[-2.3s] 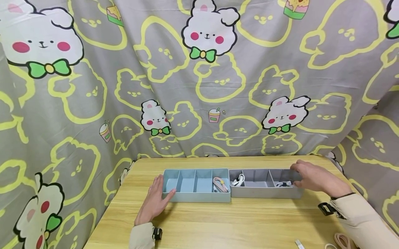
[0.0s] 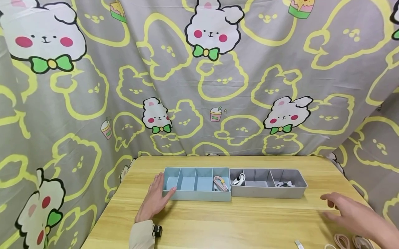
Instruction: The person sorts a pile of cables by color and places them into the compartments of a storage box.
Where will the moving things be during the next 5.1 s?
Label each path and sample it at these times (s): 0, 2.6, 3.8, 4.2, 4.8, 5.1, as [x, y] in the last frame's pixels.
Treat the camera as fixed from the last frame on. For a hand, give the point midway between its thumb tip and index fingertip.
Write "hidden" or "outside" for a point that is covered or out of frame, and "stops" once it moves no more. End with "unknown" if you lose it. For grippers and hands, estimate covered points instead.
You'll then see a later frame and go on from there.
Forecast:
white coiled USB cable with black tie: [300, 246] hidden hidden hidden hidden [306, 240]

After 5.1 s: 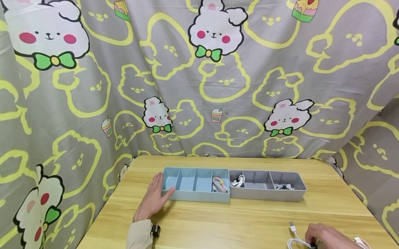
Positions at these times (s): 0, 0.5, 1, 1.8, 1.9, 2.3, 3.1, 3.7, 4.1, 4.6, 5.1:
white coiled USB cable with black tie: [304, 243] [305, 241] [304, 237] [304, 225] [304, 223] [302, 216] [296, 204] [293, 198] [290, 193] [285, 187] [280, 183]
right hand: outside [310, 248] [312, 244] [313, 232] [312, 231] [309, 224] [302, 210] [299, 206] [296, 201] [291, 194] [285, 189]

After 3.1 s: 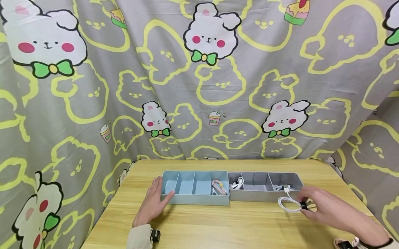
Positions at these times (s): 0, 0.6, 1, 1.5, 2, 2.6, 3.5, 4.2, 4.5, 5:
white coiled USB cable with black tie: [295, 204] [291, 199] [288, 194] [283, 188] [278, 183] [273, 180] [265, 173] [261, 174] [259, 174] [256, 176]
right hand: [301, 211] [297, 206] [294, 202] [289, 195] [284, 190] [279, 186] [270, 180] [266, 180] [264, 180] [263, 181]

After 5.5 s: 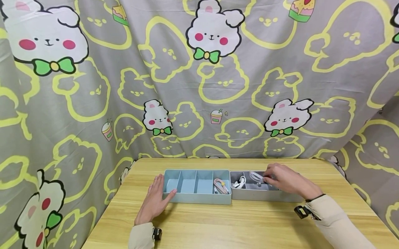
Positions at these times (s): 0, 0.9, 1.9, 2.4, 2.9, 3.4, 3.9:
white coiled USB cable with black tie: [257, 178] [267, 185] stops
right hand: [264, 182] [268, 176] [279, 178] [287, 180] [297, 184] [309, 189] [324, 198]

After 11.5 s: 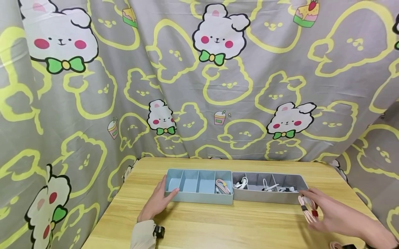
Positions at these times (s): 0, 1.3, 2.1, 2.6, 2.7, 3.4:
pale pink coiled cable with red tie: [309, 210] [281, 187] [266, 182] [255, 181] [252, 180] [238, 178]
right hand: [305, 209] [278, 188] [262, 182] [252, 180] [250, 180] [236, 179]

